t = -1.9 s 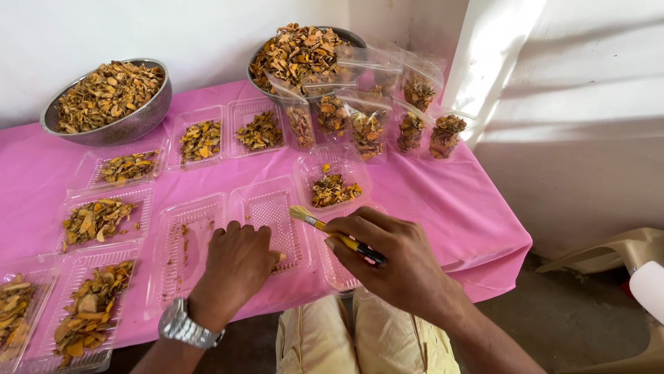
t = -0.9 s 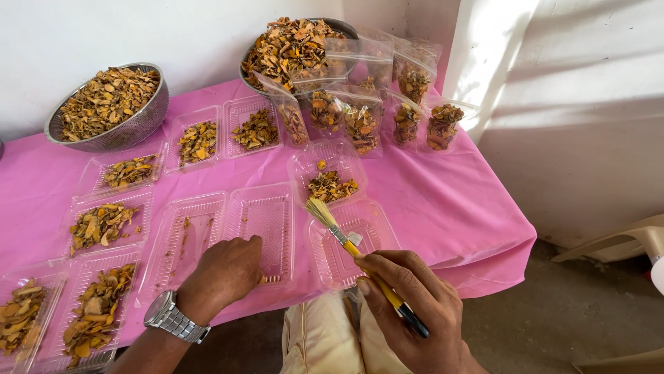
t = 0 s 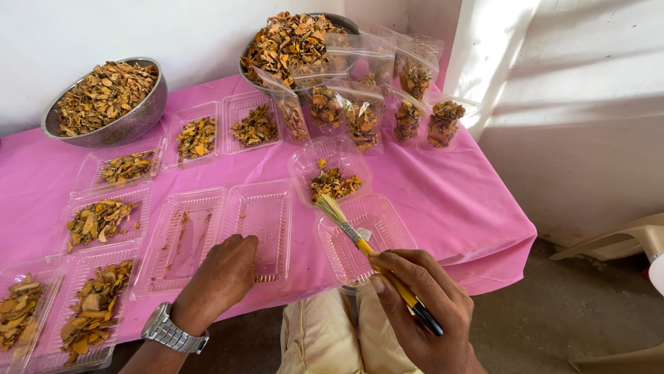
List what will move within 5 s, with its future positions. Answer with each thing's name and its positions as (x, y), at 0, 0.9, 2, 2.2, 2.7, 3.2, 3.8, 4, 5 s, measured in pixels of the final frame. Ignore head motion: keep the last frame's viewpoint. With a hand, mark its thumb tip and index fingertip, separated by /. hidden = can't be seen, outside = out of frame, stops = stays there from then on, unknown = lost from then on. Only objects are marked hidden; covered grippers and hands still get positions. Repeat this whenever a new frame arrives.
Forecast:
yellow-handled paintbrush: (371, 256) (285, 247) (373, 244) (410, 246) (330, 261) (323, 236) (284, 239) (260, 244) (247, 252)
pinch of dried turmeric chips: hidden (249, 227) (298, 186) hidden hidden hidden hidden hidden hidden
left hand: (237, 265)/(244, 271) (247, 222)/(250, 213) (302, 178)/(303, 171) (338, 172)/(342, 174) (252, 249)/(247, 212) (272, 234)/(276, 236) (227, 284)/(221, 263) (242, 298)/(219, 267) (245, 297)/(222, 271)
right hand: (377, 279)/(377, 263) (283, 263)/(282, 240) (383, 262)/(381, 242) (420, 262)/(419, 244) (335, 282)/(333, 257) (320, 250)/(313, 229) (280, 247)/(269, 237) (264, 252)/(246, 246) (254, 256)/(243, 264)

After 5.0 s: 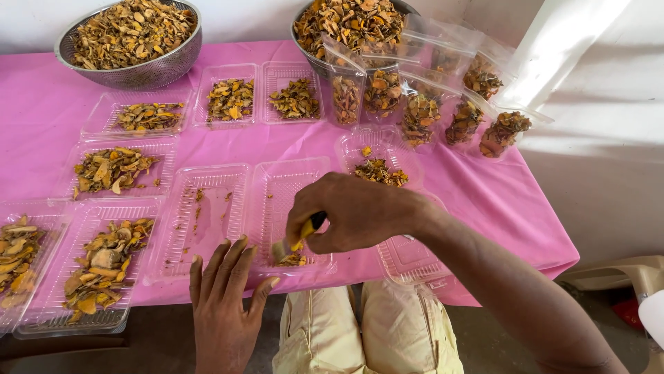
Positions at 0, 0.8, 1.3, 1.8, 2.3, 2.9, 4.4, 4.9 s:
yellow-handled paintbrush: (300, 235) (312, 230) (322, 240) (323, 220) (287, 215) (294, 222) (444, 209) (441, 216)
left hand: (275, 280)/(254, 250) (277, 279)/(257, 252) (278, 276)/(264, 256) (278, 276)/(266, 258) (280, 277)/(262, 254) (279, 277)/(262, 259) (323, 258)/(329, 239) (327, 248)/(327, 250)
right hand: (309, 241)/(292, 247) (325, 237)/(302, 239) (327, 236)/(311, 235) (325, 214)/(315, 214) (289, 209)/(283, 214) (295, 207)/(295, 219) (452, 212)/(442, 204) (450, 218)/(439, 209)

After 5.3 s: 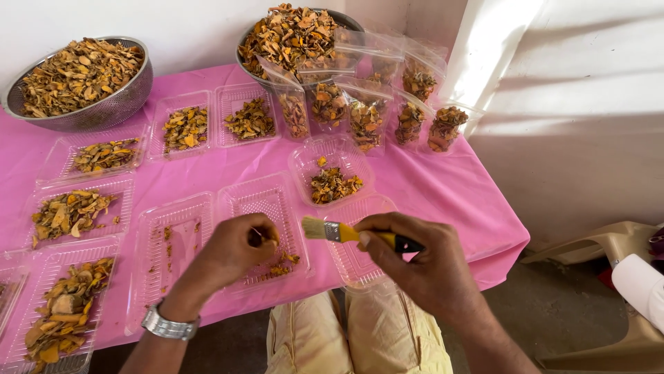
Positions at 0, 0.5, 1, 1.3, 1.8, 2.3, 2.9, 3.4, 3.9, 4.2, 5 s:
yellow-handled paintbrush: (361, 236) (295, 262) (413, 244) (433, 249) (426, 248) (420, 250) (426, 251) (434, 252) stops
pinch of dried turmeric chips: (270, 242) (244, 221) (311, 183) hidden hidden hidden hidden hidden hidden hidden hidden
left hand: (275, 251)/(278, 249) (241, 225)/(243, 214) (307, 181)/(308, 177) (325, 178)/(324, 187) (270, 279)/(278, 252) (282, 266)/(291, 264) (305, 264)/(298, 260) (266, 260)/(275, 252) (281, 268)/(289, 259) (296, 265)/(290, 261) (268, 281)/(268, 264)
right hand: (360, 243)/(355, 229) (301, 277)/(299, 261) (429, 262)/(427, 249) (449, 267)/(446, 253) (444, 262)/(441, 252) (437, 264)/(435, 254) (444, 265)/(440, 256) (452, 266)/(447, 256) stops

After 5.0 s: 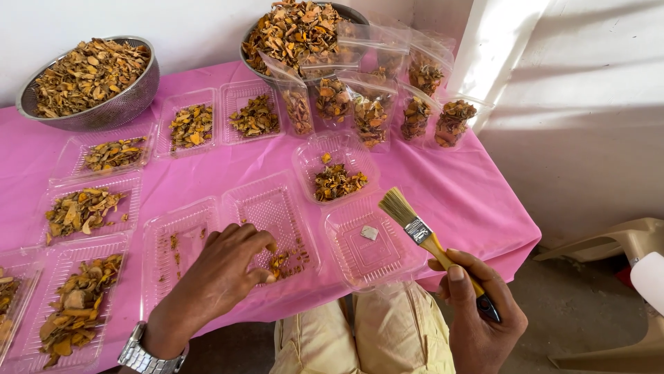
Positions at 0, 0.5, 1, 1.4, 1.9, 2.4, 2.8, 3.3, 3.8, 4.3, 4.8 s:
yellow-handled paintbrush: (437, 250) (435, 252) (433, 254) (436, 255) (428, 257) (321, 274) (322, 279) (431, 252) stops
pinch of dried turmeric chips: hidden hidden hidden (288, 259) (268, 242) (262, 230) (265, 224) (331, 172) hidden hidden hidden
pinch of dried turmeric chips: hidden hidden hidden hidden hidden hidden hidden hidden hidden (294, 263) (299, 203)
left hand: (272, 278)/(273, 261) (283, 275)/(291, 255) (286, 261)/(289, 263) (288, 262)/(281, 267) (269, 257)/(270, 249) (263, 237)/(267, 225) (264, 224)/(267, 218) (332, 173)/(326, 179) (289, 267)/(281, 270) (288, 276)/(291, 271) (304, 213)/(300, 217)
right hand: (456, 266)/(452, 253) (454, 267)/(450, 256) (452, 269)/(450, 259) (453, 270)/(449, 259) (443, 275)/(441, 259) (330, 294)/(331, 275) (328, 296)/(326, 280) (443, 272)/(444, 258) stops

